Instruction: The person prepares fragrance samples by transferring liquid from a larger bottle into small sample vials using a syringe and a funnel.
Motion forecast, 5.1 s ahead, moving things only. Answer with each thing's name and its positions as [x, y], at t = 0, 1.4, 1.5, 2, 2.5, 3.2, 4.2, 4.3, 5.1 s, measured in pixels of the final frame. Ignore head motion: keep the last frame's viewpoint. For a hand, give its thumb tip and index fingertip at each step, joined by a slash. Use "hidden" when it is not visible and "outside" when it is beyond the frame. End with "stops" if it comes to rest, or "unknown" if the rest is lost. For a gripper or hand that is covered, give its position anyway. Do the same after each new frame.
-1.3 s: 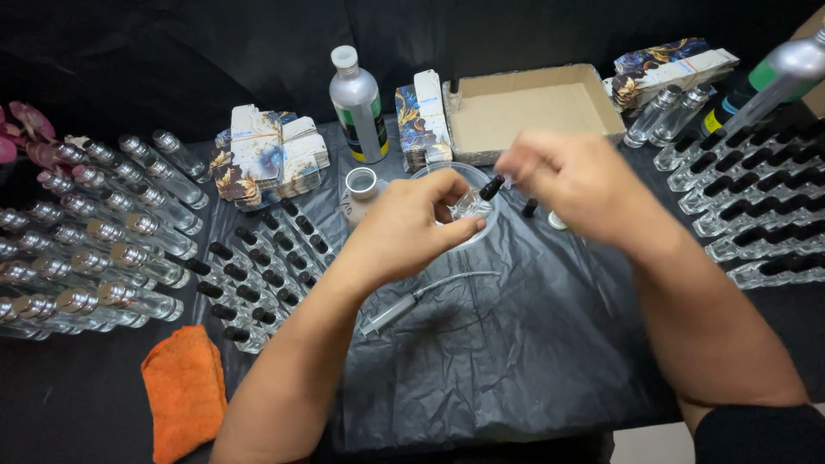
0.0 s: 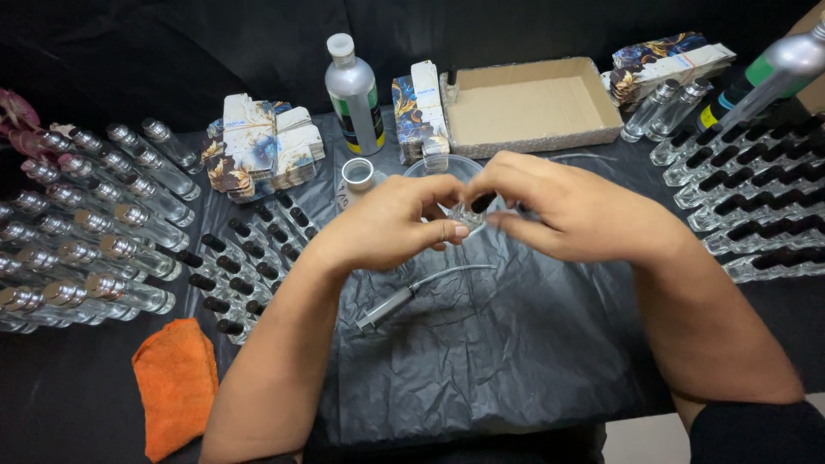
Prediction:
small clear glass vial: [465, 214] [446, 202] [447, 201] [448, 201] [453, 198] [470, 188] [496, 164] [495, 161] [495, 154]
black spray pump with dip tube: [482, 202] [530, 225] [527, 228] [528, 235] stops
plastic syringe with long flexible tube: [389, 305] [389, 305] [389, 305] [389, 305] [389, 305] [389, 305] [389, 305] [395, 309] [338, 208]
left hand: [460, 231]/[467, 212] [449, 223]/[439, 202] [450, 221]/[438, 201] [451, 221]/[443, 201] [459, 215]/[449, 200] [471, 214]/[456, 177] [395, 281]/[376, 288] [398, 301]/[385, 302] [358, 227]/[354, 187]
right hand: [483, 217]/[467, 199] [538, 233]/[538, 222] [532, 237]/[528, 229] [528, 236]/[525, 228] [521, 216]/[525, 198] [481, 206]/[468, 176] [501, 178]/[500, 150] [500, 173]/[495, 144] [496, 171]/[497, 144]

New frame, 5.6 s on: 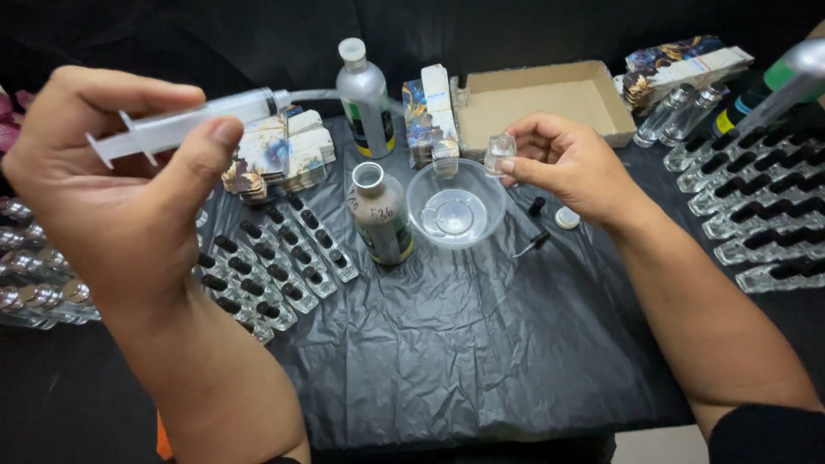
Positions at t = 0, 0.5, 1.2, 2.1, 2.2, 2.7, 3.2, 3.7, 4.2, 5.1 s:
small clear glass vial: [500, 155] [499, 158] [495, 161] [490, 165] stops
plastic syringe with long flexible tube: [200, 124] [235, 148] [338, 129] [338, 128] [338, 128] [338, 127] [245, 125] [219, 133] [186, 136] [229, 126]
left hand: [240, 109]/[186, 98] [271, 139]/[244, 130] [307, 111]/[348, 103] [308, 98]/[359, 105] [305, 96]/[358, 103] [298, 94]/[360, 101] [96, 107]/[252, 114] [27, 145]/[199, 124] outside/[152, 121] [52, 128]/[207, 113]
right hand: [502, 167]/[505, 143] [501, 170]/[502, 145] [498, 174]/[499, 151] [496, 177]/[490, 150] [496, 178]/[490, 149] [493, 181]/[486, 153] stops

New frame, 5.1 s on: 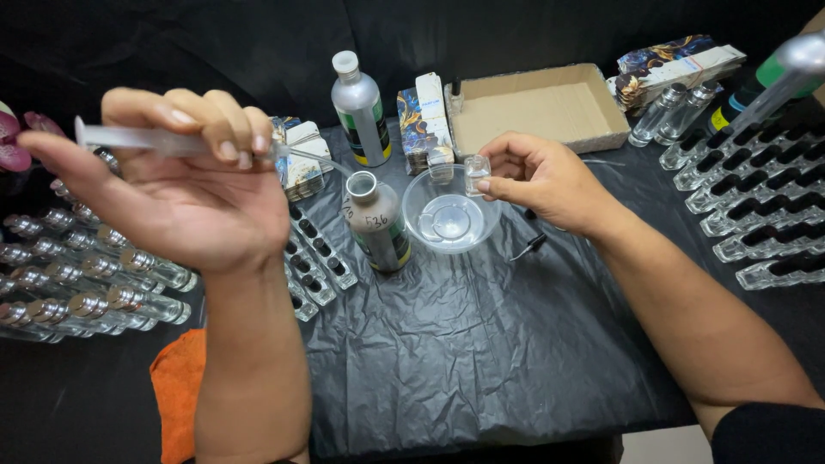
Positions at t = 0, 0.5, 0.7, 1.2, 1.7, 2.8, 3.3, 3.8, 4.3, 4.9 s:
small clear glass vial: [477, 175] [468, 183] [455, 194] [451, 198] [451, 200] [454, 198] [452, 202] stops
plastic syringe with long flexible tube: [213, 146] [145, 157] [228, 158] [307, 151] [328, 151] [314, 141] [320, 131] [320, 132] [334, 138] [333, 135]
left hand: [45, 154]/[194, 133] outside/[83, 146] [59, 202]/[187, 152] [172, 168]/[284, 147] [204, 154]/[313, 148] [243, 124]/[285, 135] [265, 112]/[296, 105] [218, 118]/[305, 109] [263, 109]/[320, 124] [243, 108]/[309, 101]
right hand: [480, 189]/[475, 164] [471, 197]/[466, 171] [457, 209]/[453, 186] [454, 214]/[450, 189] [454, 217]/[450, 191] [458, 210]/[447, 191] [457, 213]/[445, 194] stops

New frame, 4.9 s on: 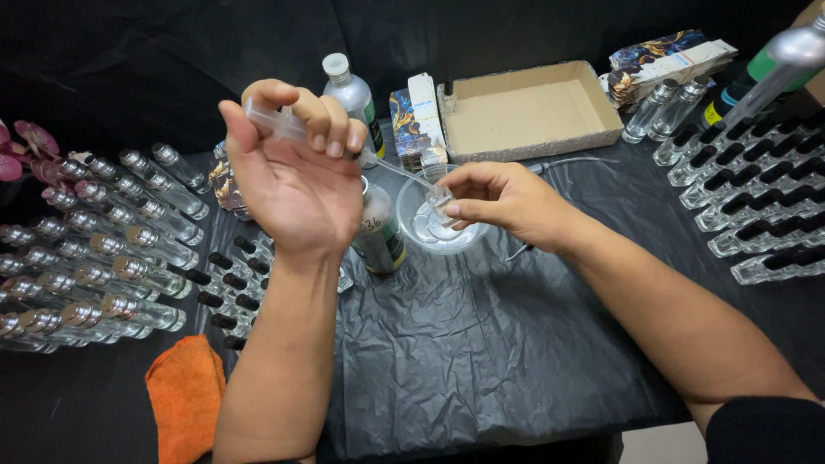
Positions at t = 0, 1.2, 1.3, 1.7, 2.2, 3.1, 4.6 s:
left hand: [227, 113]/[293, 104] [214, 114]/[283, 106] [209, 119]/[279, 98] [238, 110]/[287, 113] [221, 112]/[281, 96] [231, 114]/[290, 106] [226, 115]/[278, 114]
right hand: [447, 212]/[432, 193] [463, 197]/[432, 188] [463, 196]/[432, 189] [465, 196]/[435, 185] [464, 195]/[436, 187] [462, 197]/[434, 186] [460, 201]/[430, 189]

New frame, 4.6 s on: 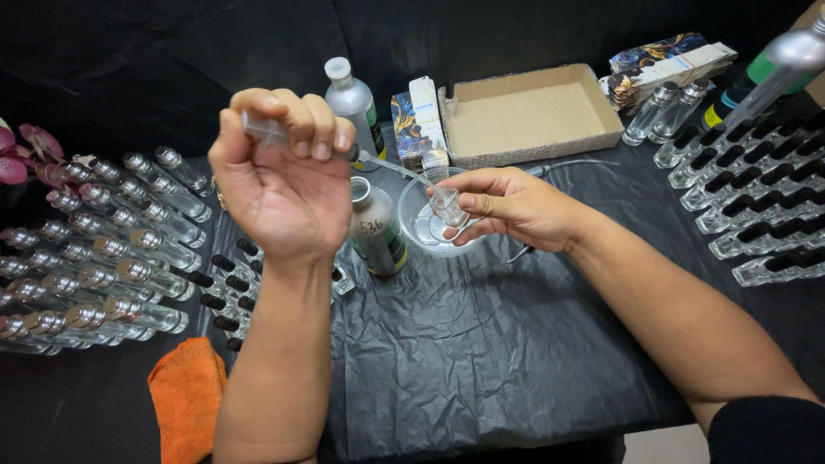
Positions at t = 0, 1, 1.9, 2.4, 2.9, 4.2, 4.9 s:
small clear glass vial: [447, 206] [448, 209] [449, 201] [453, 195] [464, 178] [485, 153] [479, 155]
plastic syringe with long flexible tube: [307, 140] [291, 144] [328, 128] [296, 130] [263, 132] [410, 306] [397, 305]
left hand: [230, 118]/[282, 116] [183, 144]/[264, 116] [307, 115]/[311, 58] [279, 111]/[267, 92] [244, 115]/[211, 99] [477, 329]/[466, 323] [494, 328]/[479, 326]
right hand: [462, 202]/[432, 191] [460, 206]/[430, 193] [463, 197]/[437, 188] [467, 192]/[444, 182] [475, 175]/[456, 167] [486, 122]/[474, 134] [478, 127]/[463, 139]

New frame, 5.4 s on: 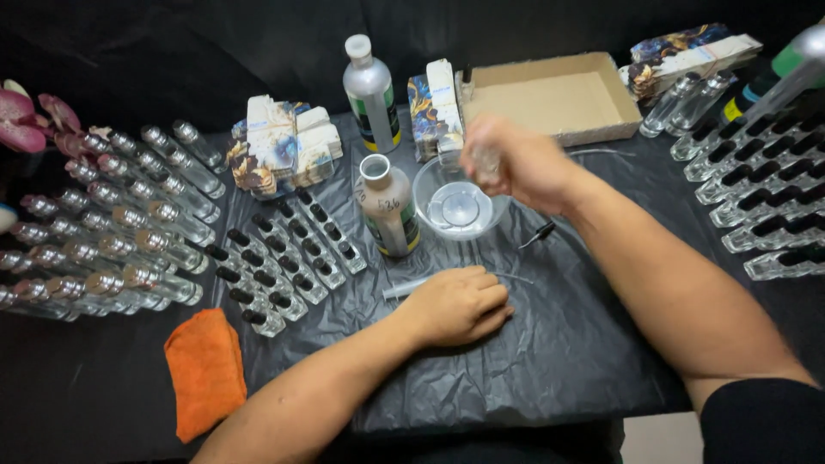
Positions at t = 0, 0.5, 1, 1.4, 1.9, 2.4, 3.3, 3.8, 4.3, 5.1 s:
small clear glass vial: [486, 161] [482, 151] [483, 155] [482, 156] [479, 163] [478, 155] [468, 180] stops
right hand: [473, 137]/[465, 146] [470, 129]/[469, 138] [472, 130]/[464, 140] [477, 130]/[465, 145] [471, 136]/[460, 150] [459, 155]/[470, 152] [470, 200]/[464, 175] [467, 199]/[461, 176] stops

